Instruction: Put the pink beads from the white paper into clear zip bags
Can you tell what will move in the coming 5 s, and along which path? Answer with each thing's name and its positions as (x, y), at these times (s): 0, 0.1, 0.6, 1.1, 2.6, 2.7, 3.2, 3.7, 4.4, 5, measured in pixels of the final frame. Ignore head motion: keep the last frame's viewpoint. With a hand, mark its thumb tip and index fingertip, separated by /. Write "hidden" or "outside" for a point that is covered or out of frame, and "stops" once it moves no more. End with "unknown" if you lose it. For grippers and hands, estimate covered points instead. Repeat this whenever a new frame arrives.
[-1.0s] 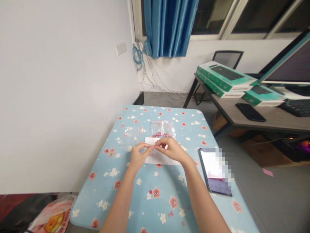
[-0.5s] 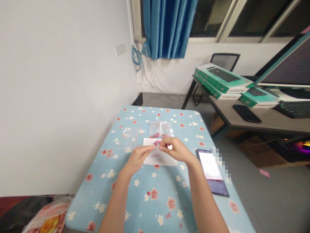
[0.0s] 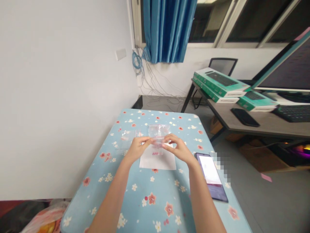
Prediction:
clear zip bag: (157, 142) (160, 137) (165, 133) stops
clear zip bag: (128, 138) (128, 138) (128, 138) (128, 138) (133, 149) (136, 149) (144, 150) (144, 152) (145, 152) (140, 148)
pink beads: (157, 153) (157, 153) (157, 153) (157, 153) (157, 153) hidden hidden hidden hidden (156, 147)
left hand: (154, 140)/(157, 143) (155, 130)/(157, 134) (164, 125)/(163, 125) (156, 120)/(156, 117) (140, 154)/(138, 141) (144, 154)/(140, 138) (150, 152)/(145, 137) (150, 153)/(147, 142) (149, 153)/(147, 142) (148, 151)/(139, 139)
right hand: (162, 145)/(162, 145) (163, 143)/(163, 144) (170, 138)/(170, 136) (172, 136)/(174, 131) (141, 150)/(139, 151) (144, 149)/(143, 151) (153, 149)/(147, 149) (150, 150)/(146, 150) (150, 152)/(144, 146) (156, 149)/(157, 149)

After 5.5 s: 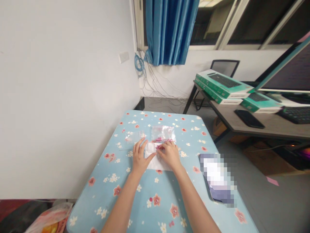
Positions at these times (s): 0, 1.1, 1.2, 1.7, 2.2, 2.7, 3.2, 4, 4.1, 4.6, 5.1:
pink beads: (159, 147) (162, 147) (162, 147) (162, 147) (168, 142) (159, 146) (162, 147) (162, 147) (166, 147) (166, 142) (158, 145)
left hand: (154, 152)/(147, 140) (154, 152)/(146, 140) (154, 153)/(146, 140) (155, 153)/(147, 141) (148, 151)/(146, 140) (151, 149)/(159, 146) (146, 145)/(153, 141) (146, 141)/(154, 141) (145, 142)/(152, 140) (156, 150)/(148, 139) (159, 152)/(154, 141)
right hand: (159, 149)/(160, 150) (170, 146)/(169, 145) (172, 149)/(171, 147) (169, 149)/(168, 148) (169, 143)/(169, 145) (160, 146)/(158, 148) (169, 143)/(167, 143) (169, 147)/(168, 147) (169, 146)/(168, 146) (167, 142)/(166, 143) (158, 147)/(158, 147)

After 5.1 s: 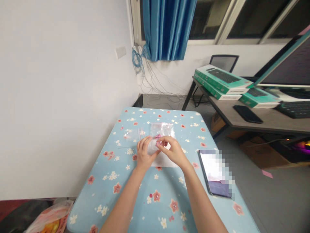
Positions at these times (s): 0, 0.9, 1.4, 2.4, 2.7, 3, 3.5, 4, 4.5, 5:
pink beads: (157, 142) (162, 144) (166, 142) (160, 143) (161, 143) (161, 143) (167, 143) (160, 142) (157, 144) (162, 144)
right hand: (158, 144)/(157, 144) (167, 146)/(166, 144) (166, 142)/(166, 142) (162, 142)/(161, 141) (168, 143)/(166, 141) (167, 146)/(164, 143) (168, 143)/(167, 143) (161, 141)/(161, 141) (157, 144)/(156, 143) (167, 142)/(167, 141)

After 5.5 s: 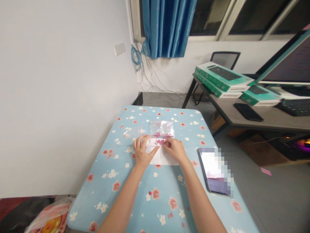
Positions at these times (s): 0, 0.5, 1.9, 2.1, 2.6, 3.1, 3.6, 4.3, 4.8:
right hand: (165, 145)/(164, 145) (165, 143)/(164, 143) (158, 142)/(158, 141) (164, 140)/(163, 139) (163, 145)/(162, 144) (163, 145)/(162, 144) (164, 141)/(163, 140) (156, 142)/(155, 141) (157, 145)/(158, 146)

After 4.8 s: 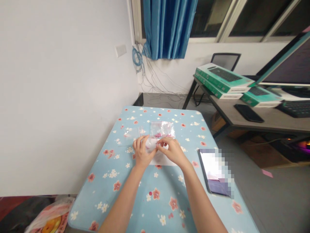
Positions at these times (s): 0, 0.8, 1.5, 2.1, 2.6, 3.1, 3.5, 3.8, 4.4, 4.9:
clear zip bag: (151, 145) (155, 147) (154, 148) (154, 149) (154, 149) (153, 150) (153, 146) (155, 135) (157, 129) (156, 130)
left hand: (156, 146)/(149, 136) (148, 142)/(149, 144) (150, 142)/(150, 143) (153, 144)/(153, 144) (153, 143)/(153, 144) (155, 145)/(154, 145) (148, 139)/(154, 141) (151, 131)/(151, 134) (153, 123)/(153, 121) (140, 132)/(139, 123)
right hand: (157, 145)/(158, 146) (162, 142)/(162, 143) (159, 144)/(159, 145) (156, 144)/(156, 145) (156, 144)/(155, 145) (155, 144)/(155, 146) (155, 141)/(158, 143) (159, 129)/(160, 131) (162, 119)/(162, 120) (158, 122)/(157, 118)

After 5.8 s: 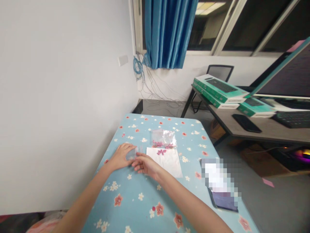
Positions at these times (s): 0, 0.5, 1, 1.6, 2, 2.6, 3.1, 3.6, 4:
clear zip bag: (133, 154) (143, 154) (150, 158) (151, 155) (148, 152) (148, 153) (149, 153) (147, 152) (146, 152)
pink beads: (161, 152) (161, 152) (161, 152) (161, 152) (161, 152) (162, 152) (155, 149) (161, 152) (161, 152)
left hand: (135, 158)/(137, 148) (145, 159)/(144, 142) (153, 161)/(153, 147) (153, 158)/(150, 147) (154, 154)/(148, 143) (155, 152)/(148, 141) (155, 152)/(148, 141) (155, 152)/(147, 141) (154, 151)/(146, 140)
right hand: (135, 158)/(134, 154) (149, 155)/(147, 153) (153, 158)/(152, 158) (158, 151)/(155, 149) (165, 155)/(165, 154) (163, 154)/(164, 154) (156, 150)/(156, 149) (163, 146)/(161, 145) (168, 152)/(167, 150)

